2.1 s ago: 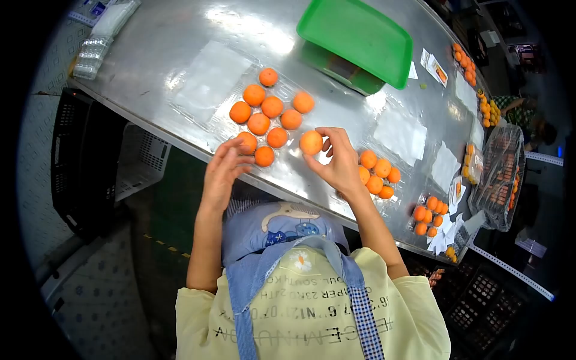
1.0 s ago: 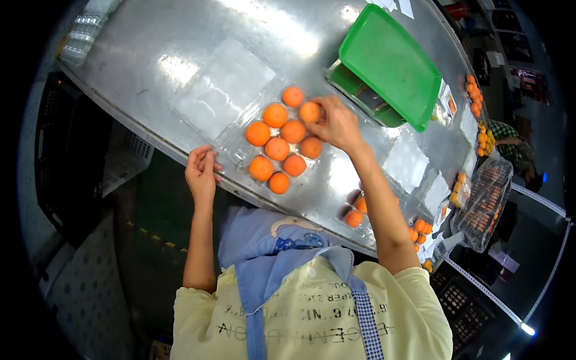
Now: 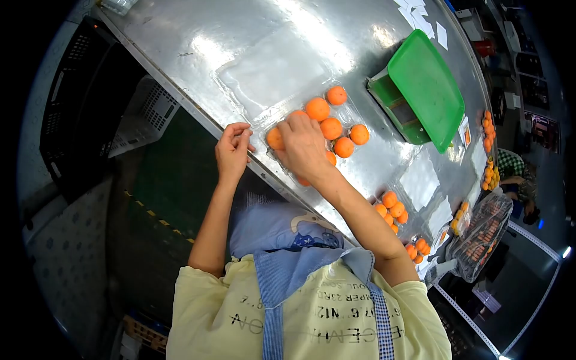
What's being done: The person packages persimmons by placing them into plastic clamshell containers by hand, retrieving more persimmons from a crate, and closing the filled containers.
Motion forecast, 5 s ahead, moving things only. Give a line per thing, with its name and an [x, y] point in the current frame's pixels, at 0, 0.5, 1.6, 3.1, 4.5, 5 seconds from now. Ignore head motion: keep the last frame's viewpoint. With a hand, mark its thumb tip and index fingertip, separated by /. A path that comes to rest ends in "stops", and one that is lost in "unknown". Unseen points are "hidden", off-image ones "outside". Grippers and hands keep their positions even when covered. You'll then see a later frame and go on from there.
orange persimmon: [402, 217] [402, 217] [402, 217] [413, 233] hidden hidden
left hand: [248, 132]/[249, 128] [249, 132]/[249, 127] [356, 198]/[359, 189] [365, 222]/[368, 220] [358, 222]/[359, 217] [361, 221]/[363, 217]
right hand: [280, 146]/[284, 131] [296, 146]/[298, 128] [391, 244]/[393, 242] [410, 239]/[428, 237] [382, 239]/[393, 231] [366, 237]/[380, 225]

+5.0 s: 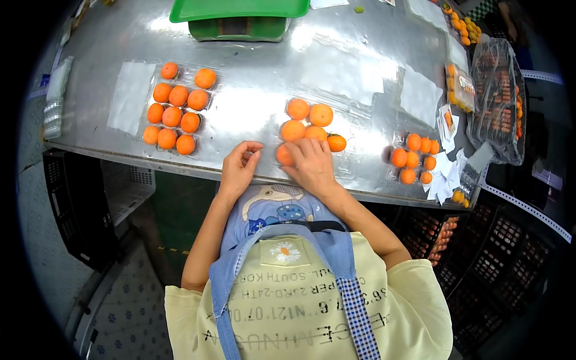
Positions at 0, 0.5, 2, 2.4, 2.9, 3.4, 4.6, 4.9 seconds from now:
reddish-orange persimmon: [287, 154] [293, 156] [412, 109] hidden hidden hidden hidden hidden
left hand: [259, 154]/[260, 148] [274, 162]/[272, 146] [288, 171]/[282, 145] [280, 158]/[280, 145] [269, 158]/[269, 149] [270, 157]/[271, 145] [276, 148]/[281, 142] [273, 150]/[278, 146]
right hand: [288, 169]/[289, 146] [294, 169]/[301, 143] [431, 114]/[418, 99] [512, 101]/[507, 89] [295, 116]/[302, 102] [300, 114]/[308, 87] [509, 115]/[507, 110] [353, 145]/[358, 126]

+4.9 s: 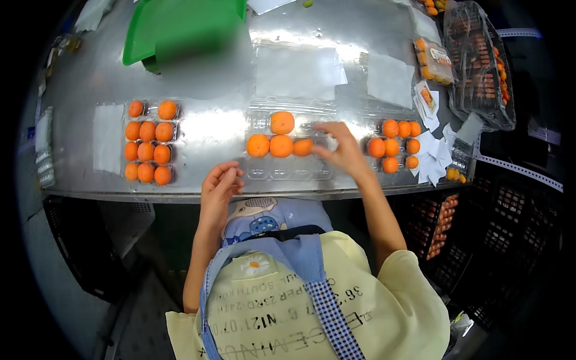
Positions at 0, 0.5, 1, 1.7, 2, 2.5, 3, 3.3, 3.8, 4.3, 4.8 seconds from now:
flat orange persimmon: [303, 147] [305, 149] [284, 174] [253, 175] [253, 173] [251, 179] [244, 180] [239, 176] [246, 189] [279, 200] [385, 129]
left hand: [233, 170]/[238, 164] [236, 170]/[240, 163] [284, 198]/[274, 157] [231, 164]/[254, 160] [230, 165]/[250, 156] [235, 181]/[250, 160] [219, 167]/[251, 158] [215, 162]/[250, 163] [225, 169]/[254, 172] [281, 178]/[287, 166] [303, 175]/[308, 171]
right hand: [317, 147]/[318, 126] [309, 157]/[308, 137] [296, 170]/[279, 157] [285, 166]/[279, 158] [284, 166]/[278, 158] [282, 166]/[276, 157] [280, 167]/[275, 158] [277, 168]/[273, 159] [270, 180]/[266, 164] [287, 215]/[286, 186] [386, 139]/[393, 122]

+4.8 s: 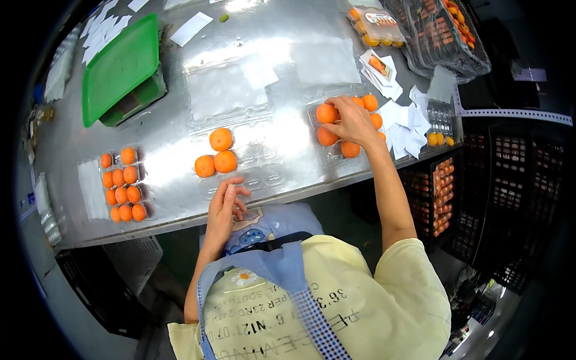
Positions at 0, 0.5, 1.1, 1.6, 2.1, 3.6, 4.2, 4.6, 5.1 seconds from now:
yellow-orange persimmon: [205, 166] [205, 166] [205, 166] [205, 166] [198, 166] [172, 192] [177, 186] [175, 193] [180, 188]
left hand: [232, 185]/[242, 180] [249, 190]/[249, 182] [238, 194]/[239, 184] [188, 191]/[187, 183] [176, 182]/[179, 175] [141, 193]/[162, 174] [146, 190]/[163, 174] [154, 199]/[162, 175] [177, 199]/[169, 173]
right hand: [328, 123]/[332, 103] [327, 120]/[321, 102] [328, 119]/[319, 105] [233, 153]/[225, 134] [195, 176]/[184, 155] [193, 181]/[187, 168] [187, 188]/[181, 179] stops

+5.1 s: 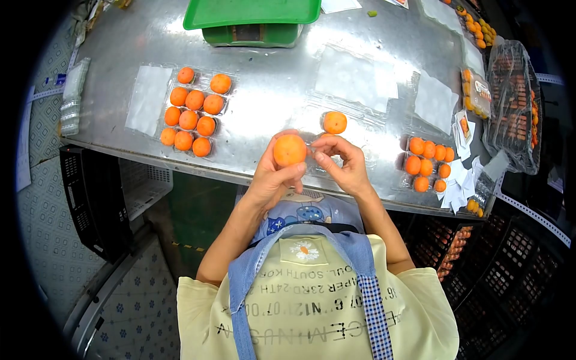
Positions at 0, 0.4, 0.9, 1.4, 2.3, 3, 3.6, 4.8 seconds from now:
yellow-orange persimmon: [290, 150] [286, 153] [292, 154] [294, 156] [299, 164] [429, 183] [440, 172] [437, 169]
left hand: [304, 165]/[297, 132] [282, 145]/[294, 136] [272, 138]/[297, 136] [276, 140]/[300, 138] [290, 146]/[313, 151] [347, 173]/[353, 171] [398, 189]/[399, 188] [387, 178]/[385, 171]
right hand: [316, 156]/[315, 144] [316, 156]/[314, 145] [304, 167]/[303, 141] [304, 165]/[304, 141] [303, 186]/[318, 158] [427, 194]/[443, 180] [443, 181]/[450, 169] [447, 179]/[455, 165]

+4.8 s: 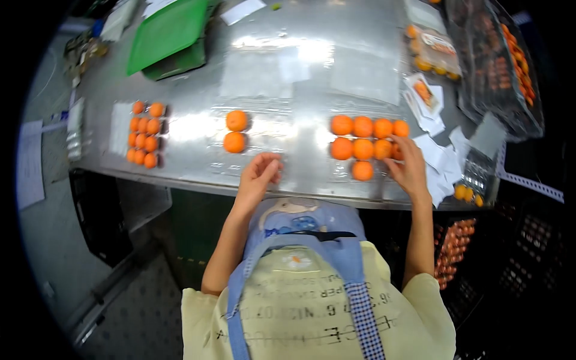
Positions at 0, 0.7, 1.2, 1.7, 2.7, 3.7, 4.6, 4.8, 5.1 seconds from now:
orange persimmon with green calyx: [234, 142] [235, 140] [196, 149] [206, 156] [212, 165] [218, 159] [215, 171] [214, 169] [247, 150]
left hand: [277, 164]/[280, 158] [243, 146]/[222, 140] [178, 143]/[202, 135] [186, 149]/[210, 148] [195, 159]/[217, 149] [202, 153]/[223, 143] [200, 157]/[221, 161] [201, 156]/[223, 162] [203, 150]/[238, 151]
right hand: [390, 159]/[395, 137] [307, 176]/[304, 171] [282, 172]/[279, 167] [237, 171]/[241, 143] [208, 178]/[206, 143] [212, 171]/[214, 140] [214, 161]/[208, 153] [211, 170]/[208, 153] [234, 163]/[244, 137]

